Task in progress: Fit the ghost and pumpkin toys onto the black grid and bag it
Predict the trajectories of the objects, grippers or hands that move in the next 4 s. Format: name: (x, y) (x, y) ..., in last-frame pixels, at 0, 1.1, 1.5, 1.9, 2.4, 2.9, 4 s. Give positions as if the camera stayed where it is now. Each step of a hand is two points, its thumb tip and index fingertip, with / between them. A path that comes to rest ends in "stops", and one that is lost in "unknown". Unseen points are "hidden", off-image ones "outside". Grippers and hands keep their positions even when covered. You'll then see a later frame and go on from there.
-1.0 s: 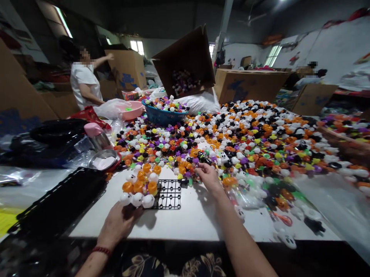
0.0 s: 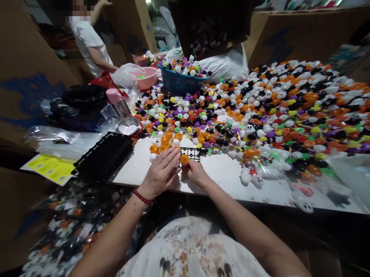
black stick toy with green collar: hidden (199, 151) (186, 154) (194, 148) (199, 159) (173, 176) hidden
orange pumpkin toy with purple collar: hidden hidden hidden hidden hidden (207, 143) (211, 155)
left hand: (177, 170)/(183, 154) (184, 165)/(190, 152) (183, 165)/(190, 150) (184, 155)/(187, 140) (190, 160)/(197, 151) (168, 163)/(174, 167) (190, 208)/(196, 201)
right hand: (184, 167)/(182, 168) (208, 152)/(204, 151) (191, 151)/(189, 152) (210, 152)/(210, 152) (208, 152)/(206, 154) (216, 146)/(214, 146) (228, 158)/(227, 159)

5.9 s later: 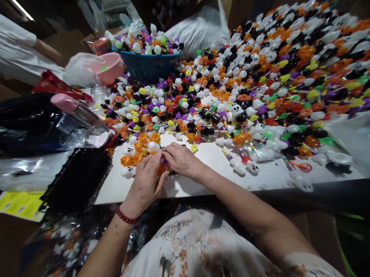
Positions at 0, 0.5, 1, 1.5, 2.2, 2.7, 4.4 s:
black plastic grid with toys: (162, 164) (168, 160) (168, 159) (166, 161) (161, 162) (161, 161) (165, 159)
white ghost stick toy: (239, 167) (239, 167) (233, 162) (212, 161) (171, 152) (168, 156) (167, 160)
left hand: (166, 173)/(163, 151) (168, 172)/(170, 153) (166, 168)/(168, 152) (165, 170)/(168, 155) (164, 170)/(165, 153) (164, 170)/(165, 152) (170, 166)/(171, 155)
right hand: (163, 153)/(161, 156) (164, 157)/(161, 161) (232, 157)/(223, 153) (221, 152)/(220, 153) (171, 162)/(168, 158) (168, 164)/(165, 161) (172, 164)/(168, 158)

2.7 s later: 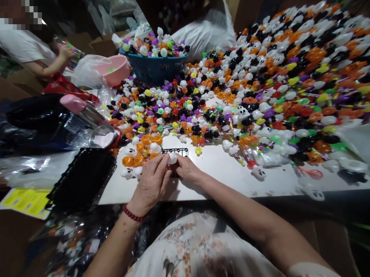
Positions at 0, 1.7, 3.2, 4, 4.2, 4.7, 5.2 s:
black plastic grid with toys: (166, 163) (170, 161) (166, 169) (172, 166) (173, 161) (176, 162) (170, 163)
white ghost stick toy: (172, 158) (171, 162) (164, 158) stops
white ghost toy with red collar: (258, 172) (258, 172) (258, 172) (258, 172) (258, 172) (235, 165) (193, 142)
left hand: (169, 172)/(170, 155) (174, 168)/(175, 158) (148, 158)/(156, 143) (161, 156)/(164, 148) (164, 154)/(164, 150) (169, 157)/(170, 153) (169, 157)/(170, 157)
right hand: (172, 166)/(169, 163) (176, 167)/(172, 160) (159, 143)/(162, 150) (167, 147)/(161, 145) (208, 156)/(200, 148) (246, 166)/(235, 156) (194, 153)/(194, 150)

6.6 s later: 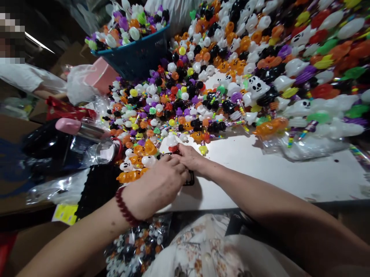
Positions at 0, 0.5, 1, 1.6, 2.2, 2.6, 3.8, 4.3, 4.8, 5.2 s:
black plastic grid with toys: (175, 174) (175, 174) (175, 174) (175, 174) (170, 180) (170, 180) (165, 184) (162, 186) stops
white ghost toy with red collar: (172, 143) (174, 141) (176, 139) (180, 137) (174, 153) (174, 154) (171, 158) (164, 152) (171, 153) (166, 153)
left hand: (181, 179)/(185, 177) (187, 179)/(190, 170) (181, 172)/(181, 173) (165, 153)/(163, 153) (158, 162)/(161, 162) (160, 163)/(164, 163) (155, 170)/(163, 171) (154, 170)/(161, 171) (155, 167)/(159, 170) (153, 167)/(159, 169)
right hand: (172, 156)/(172, 152) (173, 154)/(173, 150) (174, 152)/(172, 146) (173, 149)/(173, 146) (174, 162)/(171, 155) (177, 162)/(173, 155) (173, 164)/(171, 160) (169, 164)/(169, 162) (172, 163)/(171, 158) (171, 165)/(168, 162)

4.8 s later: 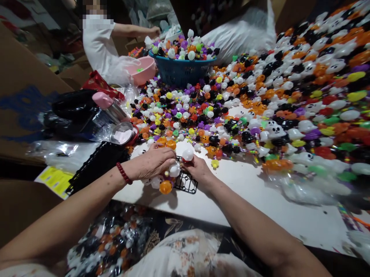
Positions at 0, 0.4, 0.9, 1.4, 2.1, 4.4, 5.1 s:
white ghost toy with red collar: (187, 155) (183, 153) (179, 160) (179, 161) (173, 164) stops
white ghost stick toy: hidden hidden hidden outside outside outside (334, 230)
left hand: (176, 161)/(175, 166) (175, 161)/(175, 165) (174, 162)/(181, 154) (178, 169)/(185, 160) (174, 157)/(182, 154) unknown
right hand: (182, 165)/(182, 160) (181, 166)/(178, 163) (180, 168)/(178, 165) (182, 170)/(178, 169) (223, 156)/(221, 155) (178, 155)/(179, 157) (356, 243)/(332, 213)

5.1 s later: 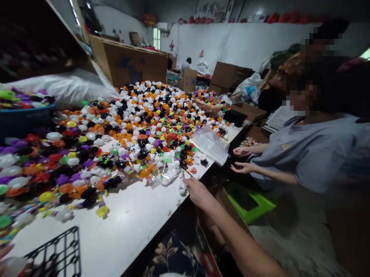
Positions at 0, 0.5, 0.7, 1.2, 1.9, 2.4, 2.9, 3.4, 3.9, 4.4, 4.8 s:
white ghost stick toy: (183, 189) (177, 188) (170, 191) (53, 216) (7, 247) outside outside stops
white ghost stick toy: hidden hidden hidden hidden hidden hidden hidden hidden hidden (165, 169) (145, 180)
right hand: (192, 186)/(182, 180) (182, 182)/(179, 179) (181, 188)/(176, 186) (48, 245)/(48, 240) (32, 259)/(24, 256) unknown

